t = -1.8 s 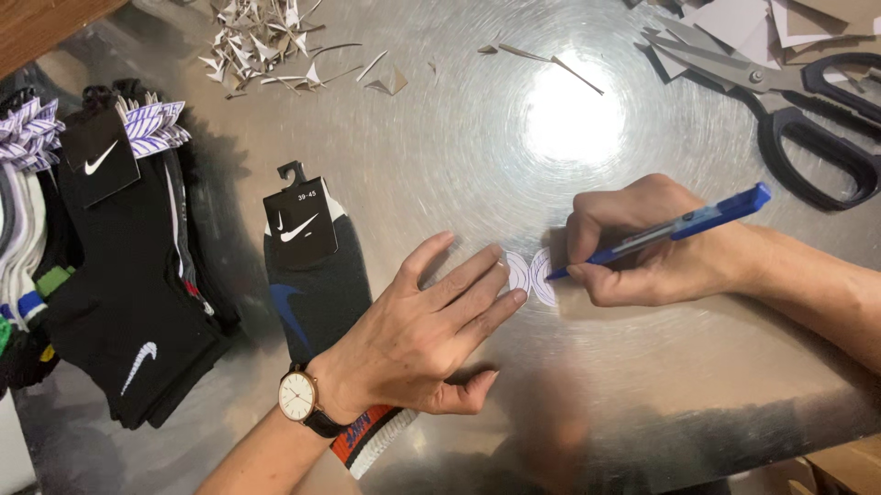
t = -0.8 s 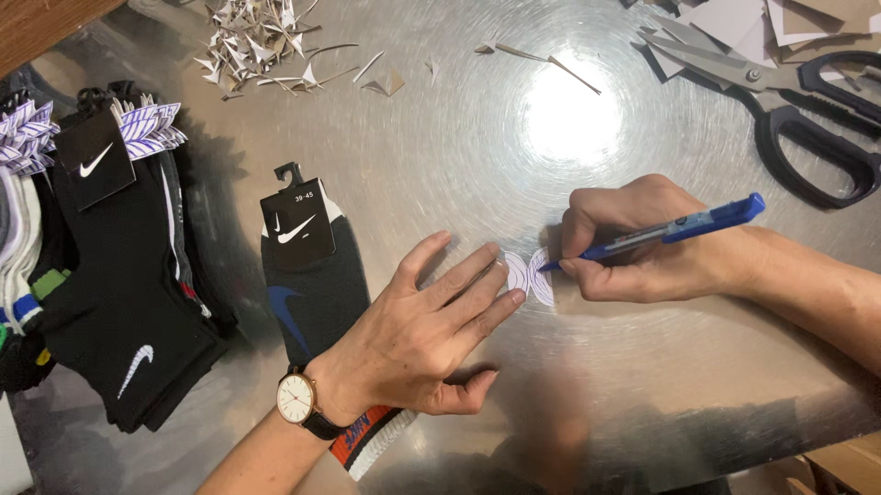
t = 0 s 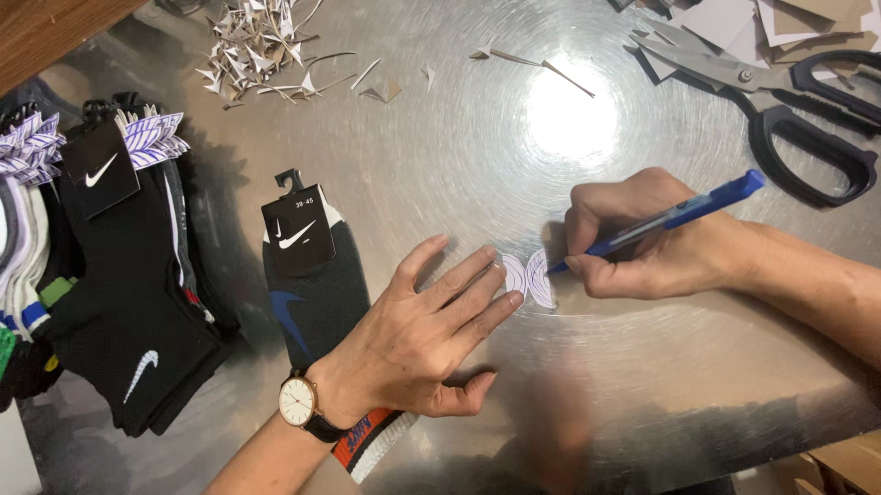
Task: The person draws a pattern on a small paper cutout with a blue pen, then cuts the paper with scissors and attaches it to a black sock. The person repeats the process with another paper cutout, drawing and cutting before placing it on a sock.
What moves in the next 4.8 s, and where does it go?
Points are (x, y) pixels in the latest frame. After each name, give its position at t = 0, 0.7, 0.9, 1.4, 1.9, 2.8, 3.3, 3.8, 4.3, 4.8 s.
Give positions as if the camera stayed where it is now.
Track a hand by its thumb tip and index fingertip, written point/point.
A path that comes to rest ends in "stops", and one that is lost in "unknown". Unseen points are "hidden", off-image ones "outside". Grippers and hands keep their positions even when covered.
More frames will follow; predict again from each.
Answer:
blue ballpoint pen: (657, 224) (653, 239) (667, 227) (647, 228) (649, 241) (652, 245) (654, 242) (640, 263) (644, 262) (649, 260)
small patterned paper cutout: (527, 278) (527, 277) (528, 277) (524, 291) (531, 296) (533, 294) (534, 294) (527, 281) stops
left hand: (484, 372)/(514, 299) (486, 370)/(513, 299) (484, 373)/(510, 297) (486, 372)/(510, 311) (479, 373)/(516, 310) (488, 391)/(522, 315) (489, 391)/(521, 317) (488, 397)/(528, 306) stops
right hand: (576, 272)/(591, 264) (583, 284)/(596, 277) (575, 277)/(589, 266) (565, 269)/(571, 257) (573, 279)/(581, 269) (580, 283)/(586, 275) (577, 280)/(588, 269) (562, 296)/(578, 285) (563, 293)/(579, 281) (561, 289)/(580, 278)

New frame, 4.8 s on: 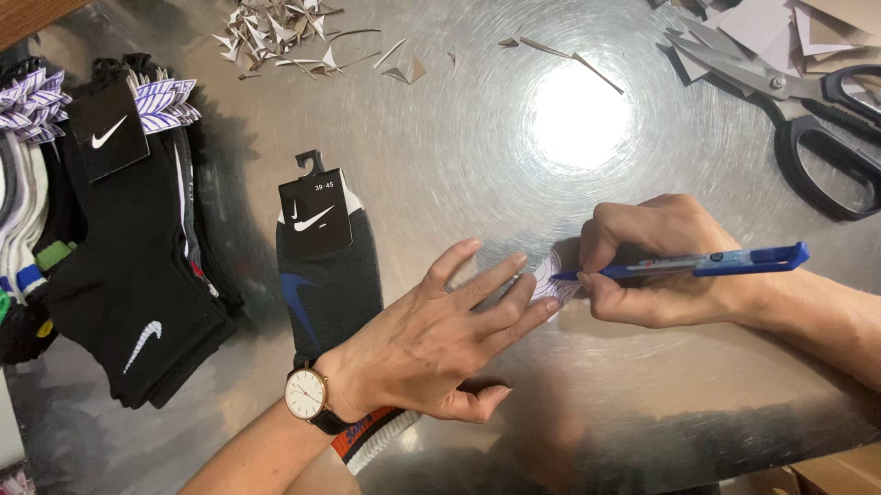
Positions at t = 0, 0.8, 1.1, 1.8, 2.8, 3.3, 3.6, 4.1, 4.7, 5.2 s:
blue ballpoint pen: (680, 265) (675, 274) (663, 281) (657, 277) (658, 289) (651, 267) (657, 265) (661, 256) (665, 248) (663, 255)
left hand: (505, 395)/(552, 304) (510, 399)/(549, 301) (513, 405)/(541, 306) (505, 407)/(536, 308) (508, 404)/(521, 312) (514, 399)/(525, 304) (513, 399)/(526, 308) (513, 404)/(538, 308) stops
right hand: (584, 289)/(605, 279) (579, 296)/(598, 287) (570, 307)/(584, 294) (565, 304)/(582, 290) (575, 301)/(594, 289) (580, 294)/(591, 283) (581, 289)/(596, 279) (583, 285)/(600, 275) (581, 277)/(602, 267) (578, 280)/(595, 268)

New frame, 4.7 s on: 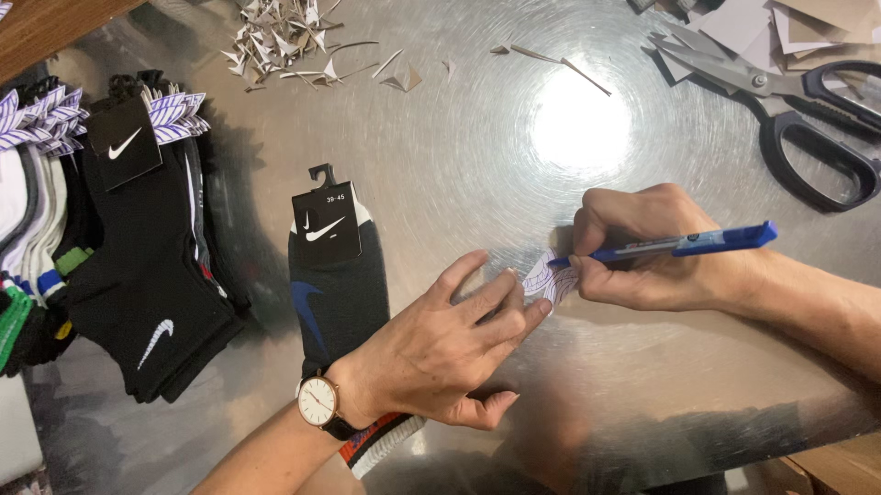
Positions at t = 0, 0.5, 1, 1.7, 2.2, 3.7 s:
blue ballpoint pen: (662, 247) (660, 254) (655, 215) (592, 149) stops
small patterned paper cutout: (549, 279) (548, 283) (551, 286) (530, 297) (522, 294) hidden
left hand: (513, 400)/(535, 306) (511, 400)/(535, 308) (515, 347)/(538, 289) (513, 320)/(502, 310) (518, 336)/(512, 287) (522, 283)/(524, 283)
right hand: (577, 274)/(597, 263) (574, 277)/(590, 264) (582, 221)/(576, 201) (560, 316)/(552, 283) (566, 302)/(556, 287) unknown

